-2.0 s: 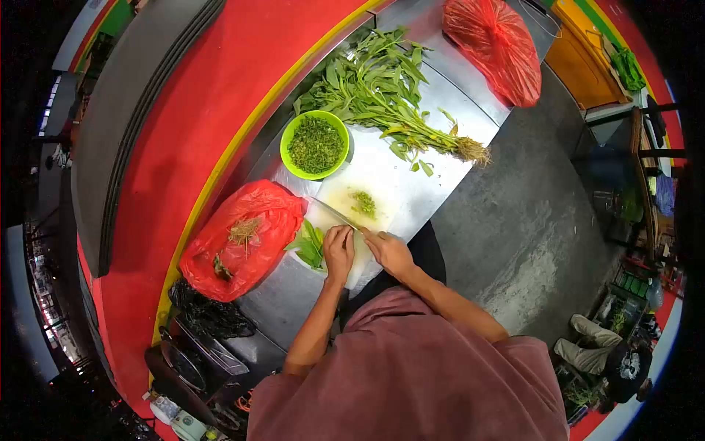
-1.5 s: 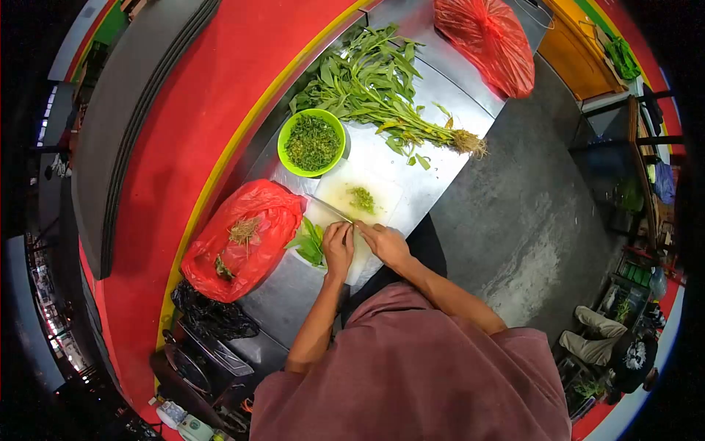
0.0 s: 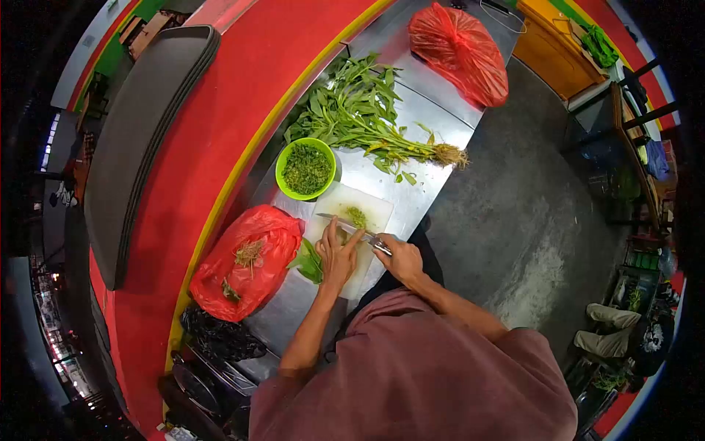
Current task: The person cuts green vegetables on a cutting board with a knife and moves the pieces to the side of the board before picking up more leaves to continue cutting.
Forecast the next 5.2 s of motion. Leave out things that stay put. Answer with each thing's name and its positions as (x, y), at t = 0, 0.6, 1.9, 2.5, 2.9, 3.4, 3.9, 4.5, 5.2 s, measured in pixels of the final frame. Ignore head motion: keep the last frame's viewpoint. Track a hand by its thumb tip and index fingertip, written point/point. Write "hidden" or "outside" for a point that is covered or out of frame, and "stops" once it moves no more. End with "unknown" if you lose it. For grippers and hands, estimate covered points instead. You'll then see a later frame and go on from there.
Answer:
kitchen knife: (357, 230) (376, 238) (368, 246) (370, 247) (370, 246) (370, 246) (369, 247) (357, 239) (357, 240)
left hand: (351, 245)/(362, 226) (361, 242)/(371, 222) (346, 241)/(345, 234) stops
right hand: (376, 248)/(379, 235) (388, 253)/(392, 242) (393, 263)/(389, 252) (392, 261)/(389, 253) (392, 259)/(388, 252) (392, 259)/(388, 252) (392, 259)/(388, 252) (377, 251)/(373, 243) (375, 253)/(370, 244)

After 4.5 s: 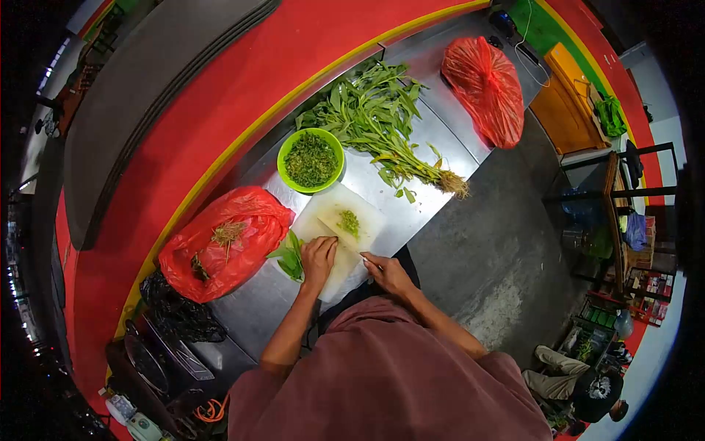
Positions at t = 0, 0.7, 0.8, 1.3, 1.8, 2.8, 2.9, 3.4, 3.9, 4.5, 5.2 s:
kitchen knife: (348, 244) (347, 245) (344, 243) (342, 243) (338, 240) (332, 238) (332, 238) (336, 241) (331, 239) (333, 240) (339, 237)
right hand: (367, 260)/(363, 251) (364, 262)/(359, 251) (363, 260)/(358, 250) (361, 259)/(357, 250) (354, 255)/(351, 244) (349, 254)/(345, 243) (346, 253)/(345, 241) (349, 255)/(346, 243) (342, 251)/(342, 241) (344, 253)/(343, 243) (350, 249)/(351, 241)

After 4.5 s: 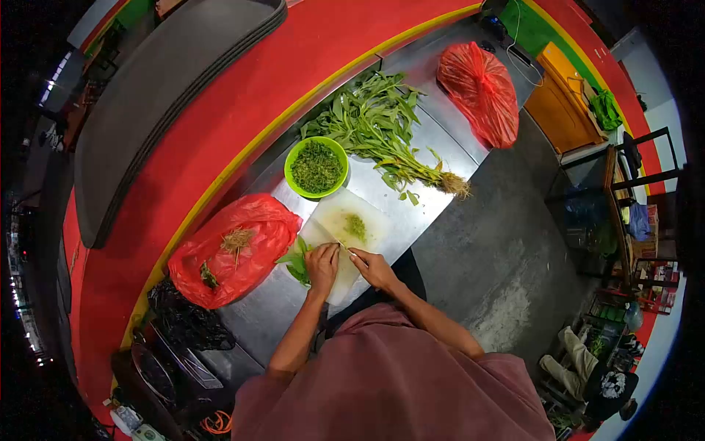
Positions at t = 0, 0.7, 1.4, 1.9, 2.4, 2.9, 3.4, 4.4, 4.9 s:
kitchen knife: (340, 244) (346, 240) (341, 248) (338, 242) (354, 247) (355, 251) (355, 237) (353, 247) (354, 248)
right hand: (351, 255)/(350, 246) (357, 250)/(358, 244) (351, 259)/(350, 250) (350, 257)/(350, 243) (366, 258)/(366, 250) (368, 265)/(367, 258) (364, 251)/(364, 243) (365, 264)/(364, 257) (366, 265)/(364, 259)

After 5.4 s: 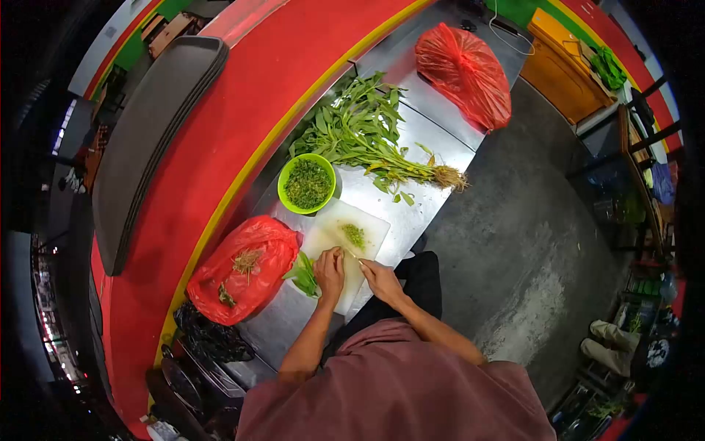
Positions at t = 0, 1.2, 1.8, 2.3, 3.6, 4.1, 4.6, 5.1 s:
kitchen knife: (350, 254) (380, 242) (379, 234) (384, 232) (368, 242) (367, 251) (369, 256) (379, 258)
small pile of chopped greens: (354, 235) (354, 233) (354, 233) (355, 235) (341, 242) (345, 242) stops
left hand: (340, 252)/(338, 245) (376, 244)/(340, 228) (356, 235)/(345, 222) (366, 240)/(340, 215) (364, 258)/(353, 242) (347, 249)/(325, 229) (384, 268)/(372, 250) (343, 239)/(334, 229)
right hand: (363, 263)/(360, 256) (389, 256)/(390, 248) (391, 245)/(392, 240) (391, 240)/(391, 236) (381, 253)/(375, 258) (381, 259)/(381, 269) (390, 272)/(394, 259) (396, 277)/(399, 265)

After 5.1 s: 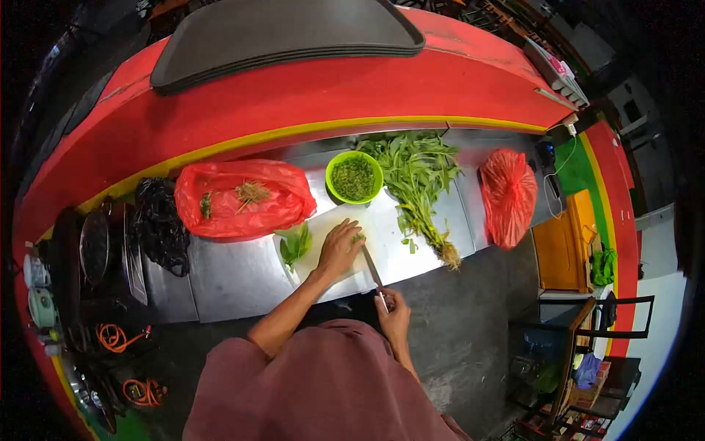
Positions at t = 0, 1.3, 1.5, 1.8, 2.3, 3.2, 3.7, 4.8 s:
kitchen knife: (373, 273) (348, 254) (350, 255) (346, 250) (308, 237) (307, 236) (306, 234) (317, 243)
left hand: (362, 239)/(359, 226) (291, 257)/(289, 254) (295, 269)/(295, 266) (291, 252)/(290, 249) (293, 252)/(288, 244) (291, 248)/(284, 243) (294, 250)/(285, 242) (298, 258)/(291, 249)
right hand: (377, 296)/(384, 289) (347, 274)/(346, 277) (348, 275)/(348, 280) (342, 268)/(344, 278) (301, 256)/(307, 257) (300, 253)/(308, 254) (303, 253)/(308, 253) (315, 255)/(323, 256)

